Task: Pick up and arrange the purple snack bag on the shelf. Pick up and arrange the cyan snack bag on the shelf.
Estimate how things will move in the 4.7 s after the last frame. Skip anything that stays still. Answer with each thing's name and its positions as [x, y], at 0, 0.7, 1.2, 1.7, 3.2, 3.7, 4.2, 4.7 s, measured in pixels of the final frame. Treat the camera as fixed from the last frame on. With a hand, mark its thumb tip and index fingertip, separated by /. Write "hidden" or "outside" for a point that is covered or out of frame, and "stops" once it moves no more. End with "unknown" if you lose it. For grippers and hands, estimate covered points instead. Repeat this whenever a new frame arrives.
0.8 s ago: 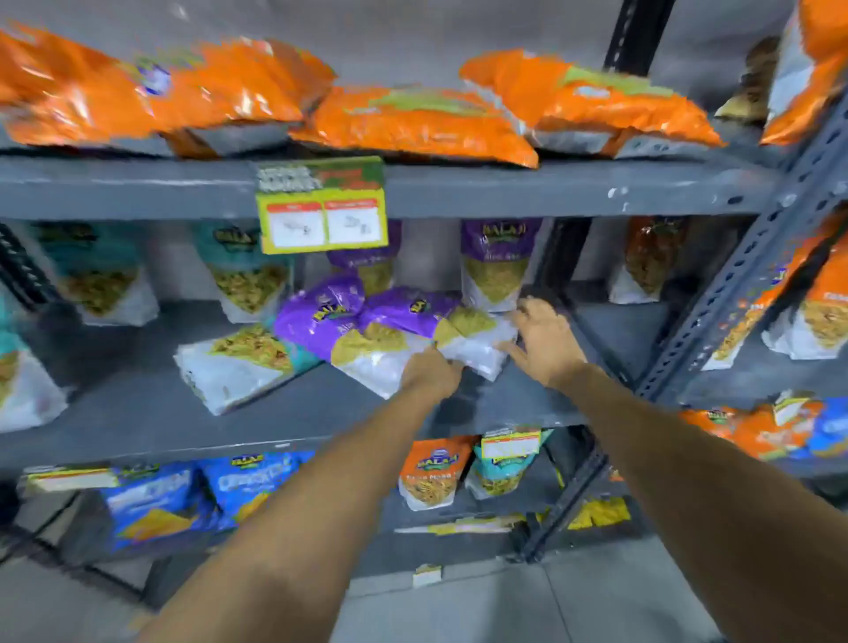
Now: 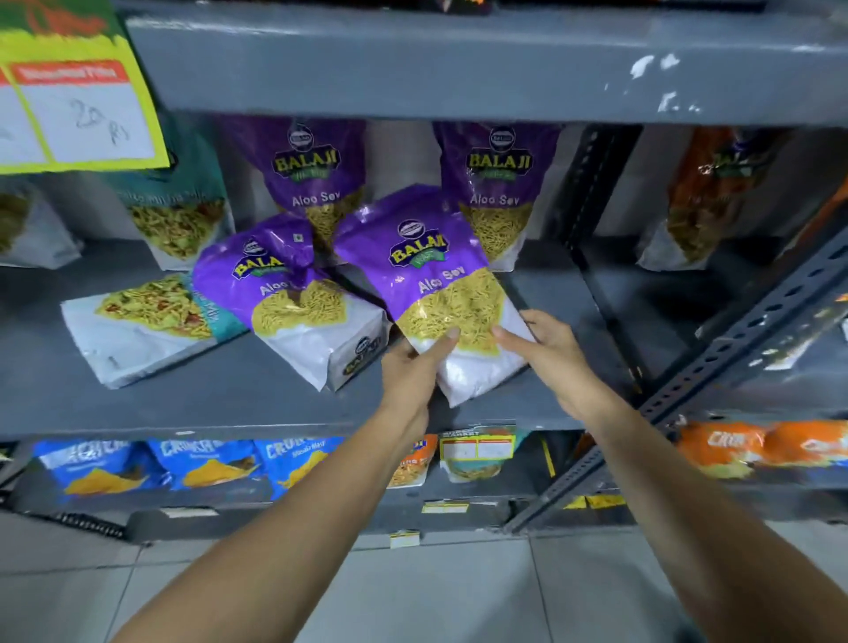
purple Aloo Sev snack bag: [437, 289] [521, 239] [526, 251] stops
purple Aloo Sev snack bag: [289, 300] [289, 300] [289, 300] [290, 297] [310, 255] stops
cyan Khatta Mitha snack bag: [152, 322] [152, 322] [152, 322] [152, 322] [174, 311] [132, 333] [52, 296] [71, 254]
left hand: [458, 336]/[453, 338] [503, 310]/[487, 283] [319, 302]/[312, 284] [277, 320]/[290, 330] [111, 282]/[102, 282] [72, 336]/[74, 345] outside/[1, 346] [9, 247]/outside
right hand: [495, 332]/[501, 326] [533, 317]/[551, 285] [463, 303]/[463, 284] [329, 310]/[343, 321] [181, 333]/[184, 348] [132, 357]/[150, 359] [73, 358]/[78, 326] [93, 278]/[126, 244]

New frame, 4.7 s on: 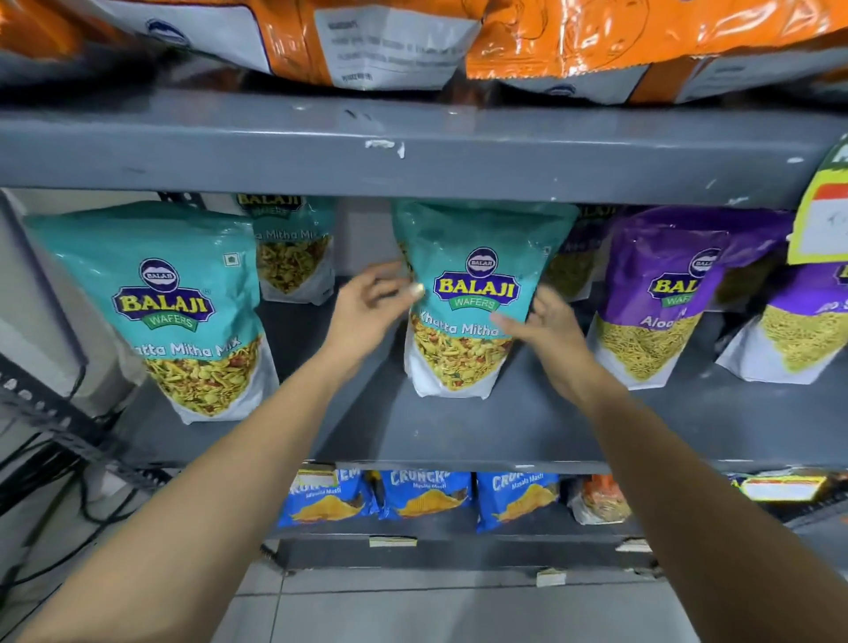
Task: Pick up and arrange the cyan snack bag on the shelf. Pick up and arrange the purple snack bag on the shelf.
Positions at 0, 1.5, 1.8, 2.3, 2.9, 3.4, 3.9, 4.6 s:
purple Aloo Sev snack bag: [811, 308] [811, 308] [811, 308] [811, 308] [811, 308] [811, 308] [826, 295] outside
purple Aloo Sev snack bag: [662, 298] [662, 298] [662, 298] [649, 310] [647, 326] [658, 321] stops
cyan Khatta Mitha snack bag: [470, 300] [432, 312] [421, 315] stops
left hand: [415, 293]/[404, 270] [409, 380]/[374, 340] [490, 393]/[474, 406] [617, 375]/[589, 342] [615, 392]/[584, 357] [737, 394]/[731, 396] [783, 376]/[753, 367] [815, 391]/[744, 359]
right hand: [488, 321]/[498, 290] [450, 405]/[473, 337] [627, 404]/[652, 392] [643, 384]/[658, 344] [643, 396]/[663, 358] [803, 390]/[833, 366] [807, 380]/[817, 358] outside

